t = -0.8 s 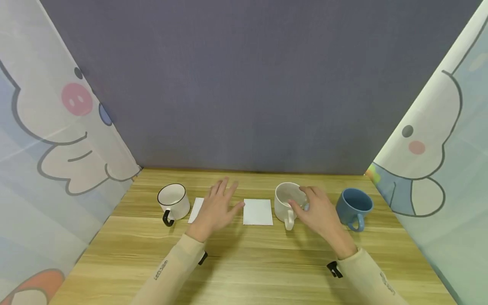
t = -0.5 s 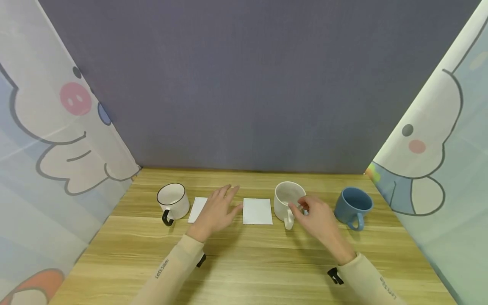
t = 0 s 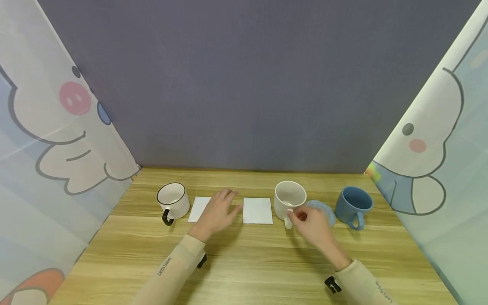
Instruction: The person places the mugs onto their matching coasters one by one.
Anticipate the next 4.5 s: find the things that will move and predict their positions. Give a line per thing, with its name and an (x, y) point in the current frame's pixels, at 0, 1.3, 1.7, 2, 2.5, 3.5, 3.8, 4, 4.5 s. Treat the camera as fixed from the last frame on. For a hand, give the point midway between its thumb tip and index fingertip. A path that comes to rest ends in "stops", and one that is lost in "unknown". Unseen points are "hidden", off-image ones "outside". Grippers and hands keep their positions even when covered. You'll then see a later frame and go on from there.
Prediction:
cream mug: (290, 199) (290, 199) (290, 199) (290, 199) (289, 198) (281, 191) (276, 191) (272, 190) (265, 190)
left hand: (238, 203) (248, 212) stops
right hand: (291, 219) (288, 220) (288, 221) (287, 222) (287, 221) (279, 214) (273, 212) (270, 211) (262, 209)

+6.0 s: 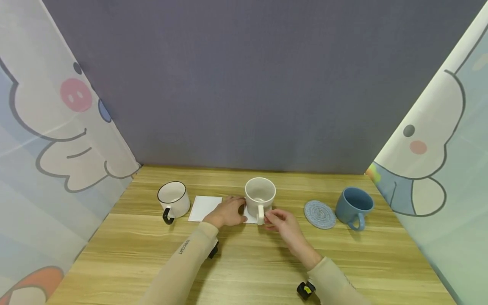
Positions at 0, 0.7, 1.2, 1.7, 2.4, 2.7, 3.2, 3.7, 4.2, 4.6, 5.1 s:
left hand: (246, 214) (247, 213) (247, 213) (247, 213) (247, 213) (247, 213) (247, 214) (243, 207) (244, 190) (255, 184) (269, 184)
right hand: (265, 218) (299, 213) (322, 207) (351, 204) (373, 218) (367, 221) (360, 223) stops

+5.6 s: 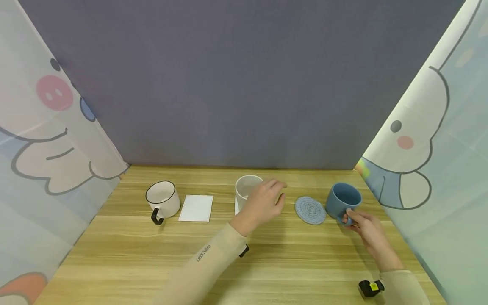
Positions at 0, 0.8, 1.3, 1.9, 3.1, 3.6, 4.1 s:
blue mug: (343, 201) (343, 201) (343, 201) (343, 201) (343, 198) (342, 194) (332, 191)
left hand: (286, 193) (301, 204) (304, 208) (304, 214) (298, 219) stops
right hand: (349, 217) (348, 217) (349, 217) (348, 217) (349, 210) (349, 208) (338, 206)

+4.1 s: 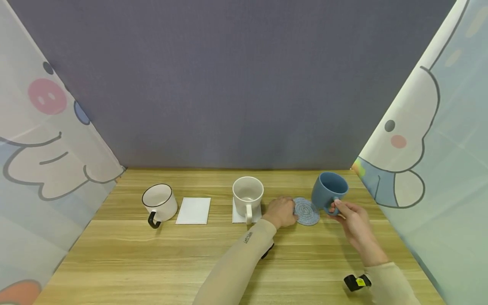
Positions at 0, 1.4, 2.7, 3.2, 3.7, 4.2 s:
blue mug: (329, 191) (311, 196) stops
left hand: (296, 219) (296, 219) (297, 217) (285, 215) (265, 210) (234, 199)
right hand: (336, 206) (315, 212) stops

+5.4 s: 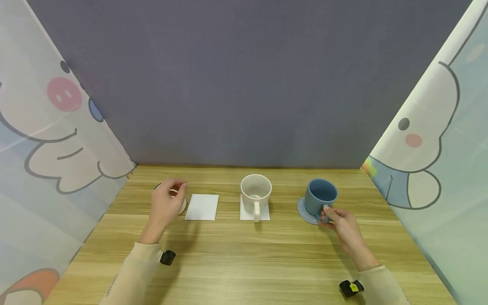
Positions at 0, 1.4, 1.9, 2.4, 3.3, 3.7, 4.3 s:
left hand: (182, 186) (160, 216) stops
right hand: (325, 213) (325, 214) (325, 213) (334, 212) (293, 198) (273, 192) (245, 188)

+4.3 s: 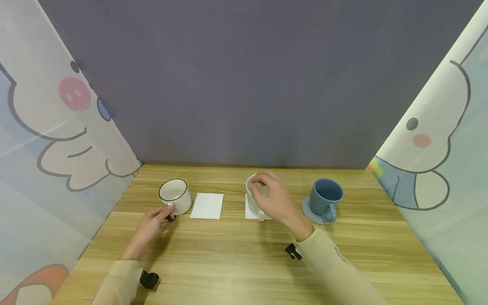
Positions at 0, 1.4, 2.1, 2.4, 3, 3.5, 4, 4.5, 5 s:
white mug with black rim and handle: (175, 197) (175, 197) (175, 197) (175, 197) (175, 197) (176, 195) (177, 186) (187, 185) (196, 187)
left hand: (167, 215) (168, 215) (168, 214) (168, 214) (169, 214) (168, 209) (172, 202) (181, 201) (191, 203)
right hand: (250, 187) (211, 201) (212, 211) (217, 217) (216, 214) stops

